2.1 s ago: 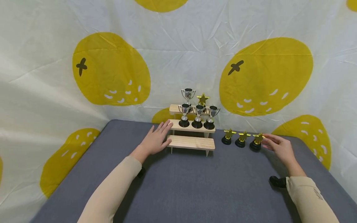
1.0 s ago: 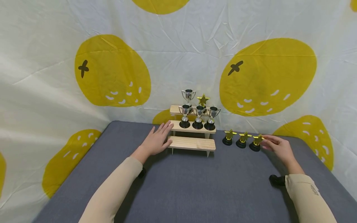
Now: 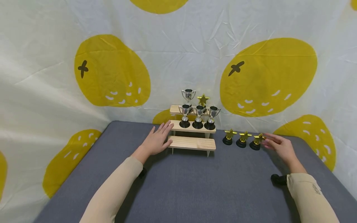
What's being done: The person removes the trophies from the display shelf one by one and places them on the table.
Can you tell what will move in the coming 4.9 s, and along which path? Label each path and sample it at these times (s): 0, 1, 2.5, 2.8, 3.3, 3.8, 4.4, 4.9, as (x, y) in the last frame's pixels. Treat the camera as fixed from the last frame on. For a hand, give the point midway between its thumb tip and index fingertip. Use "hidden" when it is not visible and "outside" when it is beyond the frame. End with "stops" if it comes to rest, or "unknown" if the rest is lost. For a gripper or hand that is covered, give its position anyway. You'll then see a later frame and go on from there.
right hand: (268, 138) (278, 132) (237, 114) (233, 112) (225, 109) (219, 109) (218, 109) (226, 110)

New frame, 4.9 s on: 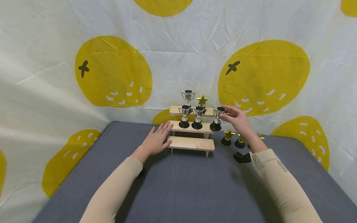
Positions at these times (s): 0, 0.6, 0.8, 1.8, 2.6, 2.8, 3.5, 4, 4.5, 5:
silver cup trophy: (218, 119) (226, 125) (228, 126) (231, 137) (230, 144) (229, 143) (229, 143) (227, 145) stops
right hand: (225, 110) (234, 117) (236, 118) (237, 131) (236, 137) (236, 138) (236, 138) (238, 137) (244, 133) (240, 126)

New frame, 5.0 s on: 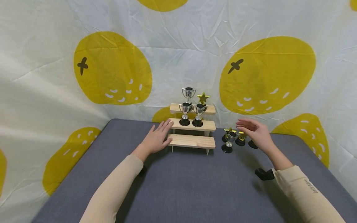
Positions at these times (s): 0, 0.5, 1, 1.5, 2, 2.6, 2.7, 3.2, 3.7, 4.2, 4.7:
silver cup trophy: (199, 115) (199, 115) (199, 115) (199, 115) (199, 115) (198, 115) (199, 115) (204, 116) (212, 117) (222, 118) (232, 120)
right hand: (241, 124) (228, 121) (219, 114) (211, 109) (206, 107) (203, 107) (204, 107) (209, 107) (218, 108) (228, 110) (238, 113)

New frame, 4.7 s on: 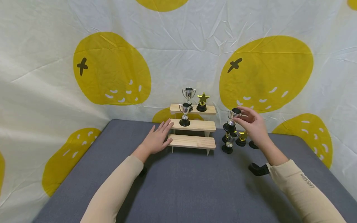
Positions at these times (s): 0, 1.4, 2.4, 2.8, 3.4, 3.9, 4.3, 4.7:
silver cup trophy: (232, 120) (254, 131) (250, 141) (247, 144) stops
right hand: (238, 112) (261, 125) (258, 136) (256, 138) stops

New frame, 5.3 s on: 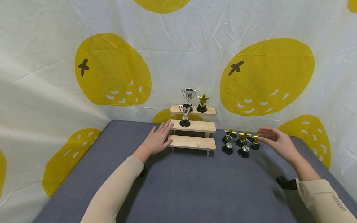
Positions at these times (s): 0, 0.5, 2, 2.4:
right hand: (263, 134) (260, 125) (206, 111) (202, 107)

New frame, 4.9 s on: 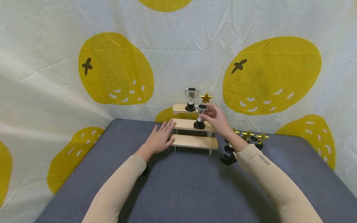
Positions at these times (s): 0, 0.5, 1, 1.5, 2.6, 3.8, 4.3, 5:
silver cup trophy: hidden (211, 117) (220, 118) (230, 120) (256, 123) (275, 131) (274, 138) (269, 147)

